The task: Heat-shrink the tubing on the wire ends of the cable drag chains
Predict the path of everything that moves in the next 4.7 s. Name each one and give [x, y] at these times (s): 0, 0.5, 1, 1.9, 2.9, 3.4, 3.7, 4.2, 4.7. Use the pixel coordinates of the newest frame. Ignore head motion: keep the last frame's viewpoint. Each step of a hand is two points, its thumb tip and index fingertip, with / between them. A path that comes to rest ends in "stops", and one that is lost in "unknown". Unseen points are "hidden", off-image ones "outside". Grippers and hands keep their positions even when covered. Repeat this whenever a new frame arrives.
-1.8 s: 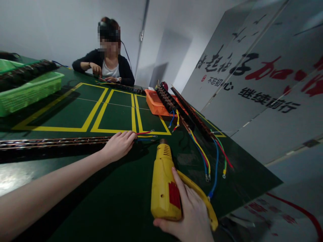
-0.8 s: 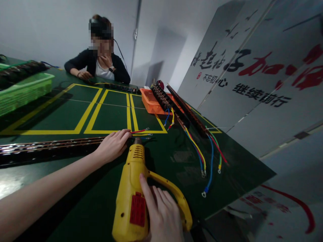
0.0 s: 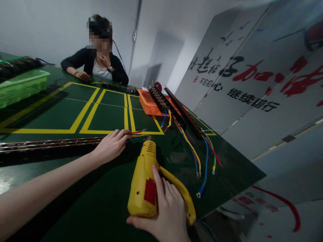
yellow heat gun: [144, 182] [124, 195] [133, 190] [145, 182] [132, 193] [153, 175] [143, 182] [123, 196] [132, 193]
black cable drag chain with colored wires: [65, 149] [65, 150] [74, 149] [72, 147] [66, 149] stops
right hand: [127, 223]/[156, 165] [121, 211]/[135, 176] [127, 214]/[141, 172] [124, 227]/[154, 165] outside/[139, 173] [137, 210]/[162, 161] [124, 228]/[153, 166] outside/[133, 176] outside/[140, 172]

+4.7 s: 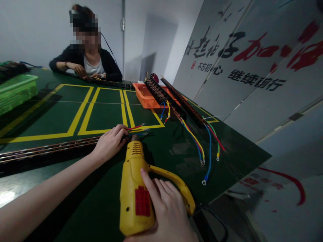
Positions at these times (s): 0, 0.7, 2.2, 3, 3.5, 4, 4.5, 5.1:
yellow heat gun: [136, 189] [151, 173] [152, 172] [133, 189] [139, 184] [152, 171] [140, 182] [133, 185]
left hand: [126, 138]/[127, 135] [129, 137]/[128, 134] [125, 135]/[124, 129] [124, 137]/[123, 129] [125, 136]/[123, 130] [125, 137]/[125, 130] stops
right hand: outside/[142, 168] [138, 215]/[160, 158] [141, 217]/[159, 157] outside/[142, 168] outside/[145, 164] [142, 209]/[159, 153] [130, 239]/[148, 162] outside/[142, 164]

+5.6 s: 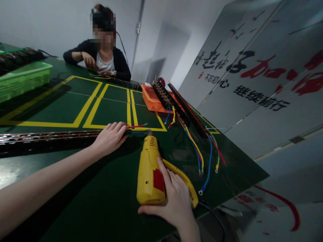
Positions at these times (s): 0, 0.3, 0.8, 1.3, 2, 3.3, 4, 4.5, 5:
yellow heat gun: [151, 172] [152, 171] [132, 185] [132, 185] [152, 172] [149, 178] [152, 174] [129, 184] [131, 180]
black cable drag chain with colored wires: [64, 141] [65, 141] [66, 141] [64, 141] [65, 142] [63, 142] [64, 142] [61, 142] [57, 143]
right hand: [137, 214]/[160, 157] [139, 209]/[162, 157] [114, 236]/[144, 165] [114, 241]/[143, 166] [140, 212]/[162, 157] [135, 228]/[158, 161] [137, 216]/[163, 161] [107, 235]/[142, 166] [111, 231]/[143, 164]

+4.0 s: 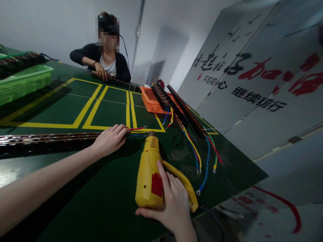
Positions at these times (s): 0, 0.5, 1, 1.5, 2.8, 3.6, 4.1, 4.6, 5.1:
yellow heat gun: [150, 174] [127, 184] [129, 180] [146, 170] [126, 184] [146, 169] [130, 184] [125, 186] [143, 174]
right hand: [135, 215]/[161, 161] [105, 233]/[140, 166] [109, 229]/[141, 164] [132, 208]/[157, 157] [105, 237]/[137, 166] [133, 207]/[157, 155] [110, 236]/[140, 167] outside/[135, 168] [128, 219]/[152, 159]

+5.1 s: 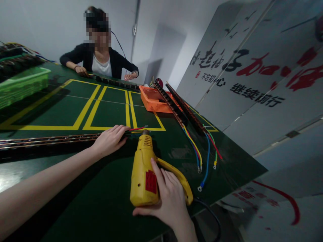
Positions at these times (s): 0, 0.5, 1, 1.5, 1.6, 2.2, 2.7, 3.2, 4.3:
yellow heat gun: [145, 172] [148, 170] [133, 180] [129, 184] [130, 182] [149, 169] [144, 174] [129, 187] [129, 182]
left hand: [127, 137]/[130, 129] [127, 137]/[130, 130] [127, 137]/[130, 130] [127, 137]/[125, 130] [126, 137]/[124, 132] stops
right hand: [131, 216]/[153, 158] [135, 211]/[158, 156] [118, 228]/[143, 163] [111, 238]/[138, 166] [113, 234]/[139, 165] [136, 207]/[158, 155] [130, 216]/[153, 159] [110, 241]/[138, 167] [111, 232]/[139, 165]

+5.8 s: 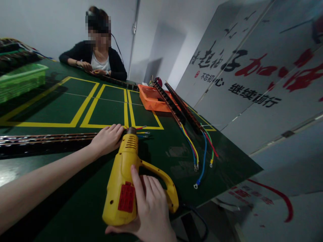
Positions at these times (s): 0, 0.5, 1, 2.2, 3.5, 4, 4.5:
yellow heat gun: [123, 182] [125, 177] [134, 165] [131, 171] [123, 183] [126, 177] [137, 162]
black cable drag chain with colored wires: [63, 143] [60, 143] [59, 143] [59, 143] [61, 143] [57, 143] [56, 143]
right hand: [103, 233]/[135, 163] [105, 228]/[135, 162] [120, 203]/[145, 152] [114, 216]/[141, 157] [103, 238]/[132, 166] [108, 226]/[135, 162] [123, 196]/[147, 150]

